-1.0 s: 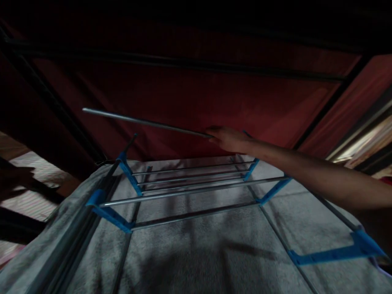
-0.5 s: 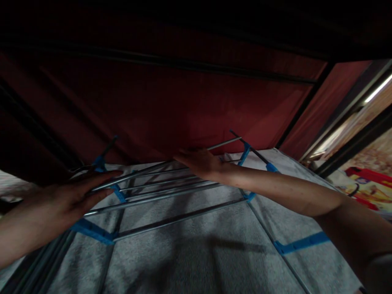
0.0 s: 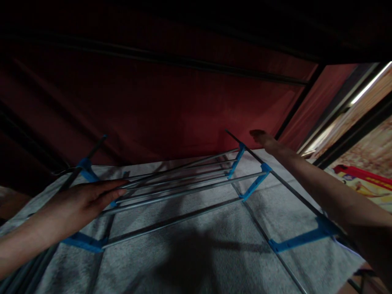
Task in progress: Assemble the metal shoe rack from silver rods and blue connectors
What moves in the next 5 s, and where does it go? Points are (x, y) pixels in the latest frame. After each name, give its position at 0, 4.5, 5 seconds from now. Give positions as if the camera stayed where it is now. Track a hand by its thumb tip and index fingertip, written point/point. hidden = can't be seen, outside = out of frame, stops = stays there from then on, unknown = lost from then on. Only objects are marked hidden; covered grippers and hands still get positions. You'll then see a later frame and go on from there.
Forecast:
silver metal rod: (171, 170) (180, 160) (181, 159)
left hand: (122, 191)/(126, 183) (86, 160)/(85, 166) (94, 164)/(92, 168)
right hand: (249, 133)/(245, 132) (170, 165)/(160, 162) (171, 164)/(161, 161)

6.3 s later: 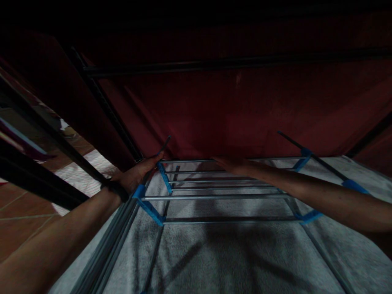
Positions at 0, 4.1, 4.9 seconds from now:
metal shoe rack frame with blue connectors: (222, 199) (234, 204) (236, 208)
left hand: (168, 154)/(167, 160) (144, 190)/(147, 189) (151, 193)/(154, 190)
right hand: (216, 163)/(207, 159) (318, 164)/(312, 160) (329, 178)/(334, 176)

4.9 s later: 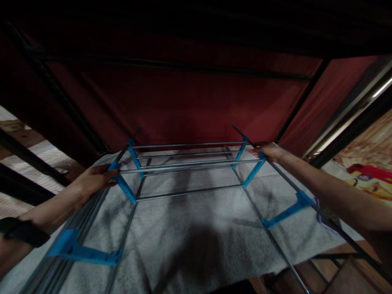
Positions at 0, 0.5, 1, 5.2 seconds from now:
right hand: (249, 152)/(251, 150) (248, 151)/(250, 150) (253, 154)/(253, 154) (193, 218)/(189, 215)

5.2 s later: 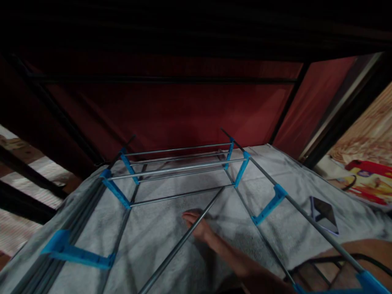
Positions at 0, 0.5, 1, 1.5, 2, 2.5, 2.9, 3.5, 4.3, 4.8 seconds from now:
silver metal rod: (181, 243) (182, 233) (180, 221) (178, 211) (176, 201) (174, 195) (182, 194) (182, 196) (177, 195) (179, 194)
right hand: (185, 224)/(181, 221) (213, 202)/(208, 202) (222, 189)/(219, 193) (219, 186)/(217, 189) (220, 184)/(219, 188) (239, 188)/(240, 184) (238, 187)/(240, 182) (236, 189)/(240, 182) (228, 197)/(227, 187) (169, 187)/(160, 189)

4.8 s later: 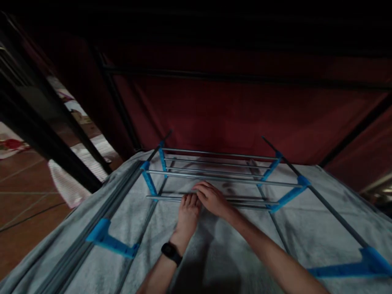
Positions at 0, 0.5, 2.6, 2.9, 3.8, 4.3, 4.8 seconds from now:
right hand: (200, 192)/(190, 192) (161, 200)/(156, 200) (152, 195)/(154, 196) (156, 195)/(156, 195) (160, 197)/(160, 198) stops

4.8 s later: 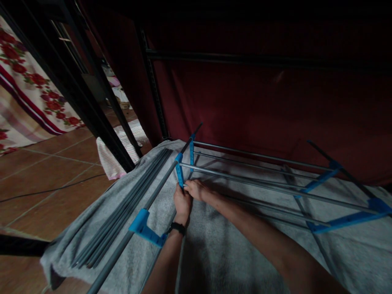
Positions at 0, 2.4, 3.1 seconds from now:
right hand: (185, 189)/(186, 189) (318, 239)/(327, 231) (241, 181)/(233, 175)

